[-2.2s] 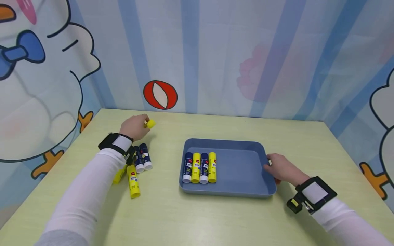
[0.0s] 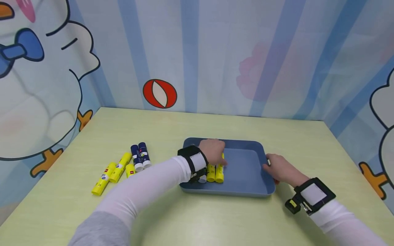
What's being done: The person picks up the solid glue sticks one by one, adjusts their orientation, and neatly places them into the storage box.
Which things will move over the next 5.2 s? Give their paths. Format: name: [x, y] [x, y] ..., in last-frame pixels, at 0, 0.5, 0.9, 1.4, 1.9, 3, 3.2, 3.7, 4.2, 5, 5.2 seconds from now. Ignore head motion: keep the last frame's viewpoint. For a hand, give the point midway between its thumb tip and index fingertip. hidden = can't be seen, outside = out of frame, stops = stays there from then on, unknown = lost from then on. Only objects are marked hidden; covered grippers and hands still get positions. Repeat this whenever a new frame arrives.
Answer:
yellow glue stick: [130, 172] [130, 172] [130, 172] [130, 172] [130, 172] [131, 180] [131, 180] [130, 174] [146, 157] [208, 149] [219, 148]
left hand: [222, 156] [221, 156] [221, 153] [190, 137] [146, 153] [138, 178] [137, 176] [137, 173] [151, 154] [208, 143] [218, 141]

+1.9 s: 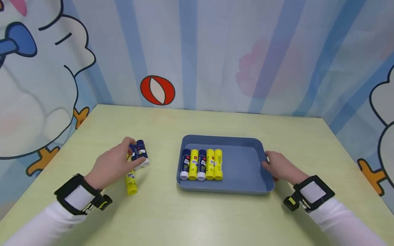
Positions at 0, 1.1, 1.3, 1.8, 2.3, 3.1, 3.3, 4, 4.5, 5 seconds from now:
yellow glue stick: [131, 180] [129, 179] [128, 178] [127, 173] [142, 155] [206, 146] [217, 146] [233, 160] [231, 165] [228, 167]
left hand: [144, 151] [136, 176] [135, 174] [135, 171] [149, 152] [207, 140] [217, 139] [234, 150] [233, 155] [229, 157]

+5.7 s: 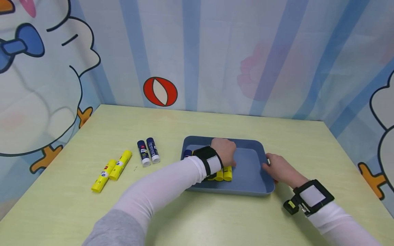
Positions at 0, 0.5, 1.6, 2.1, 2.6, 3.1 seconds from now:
yellow glue stick: [228, 168] [228, 168] [248, 165] [255, 166] [260, 167] [260, 167]
left hand: [229, 157] [230, 158] [244, 152] [251, 154] [253, 155] [240, 146]

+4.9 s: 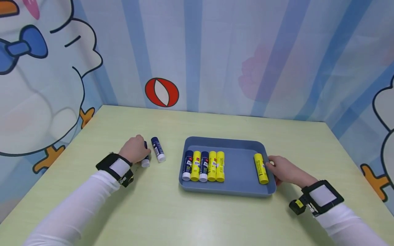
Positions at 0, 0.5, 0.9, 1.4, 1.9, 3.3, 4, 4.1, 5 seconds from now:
navy glue stick with white base: [145, 154] [145, 155] [145, 153] [155, 144] [198, 143] [251, 167] stops
navy glue stick with white base: [158, 150] [178, 143] stops
left hand: [149, 146] [149, 148] [148, 144] [157, 134] [198, 133] [246, 153] [243, 150] [238, 146] [178, 126]

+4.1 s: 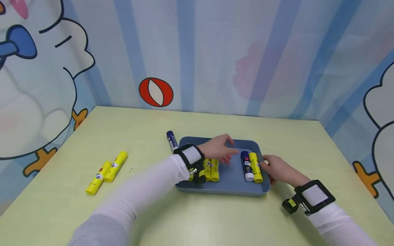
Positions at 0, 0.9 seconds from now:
left hand: [232, 145] [172, 126]

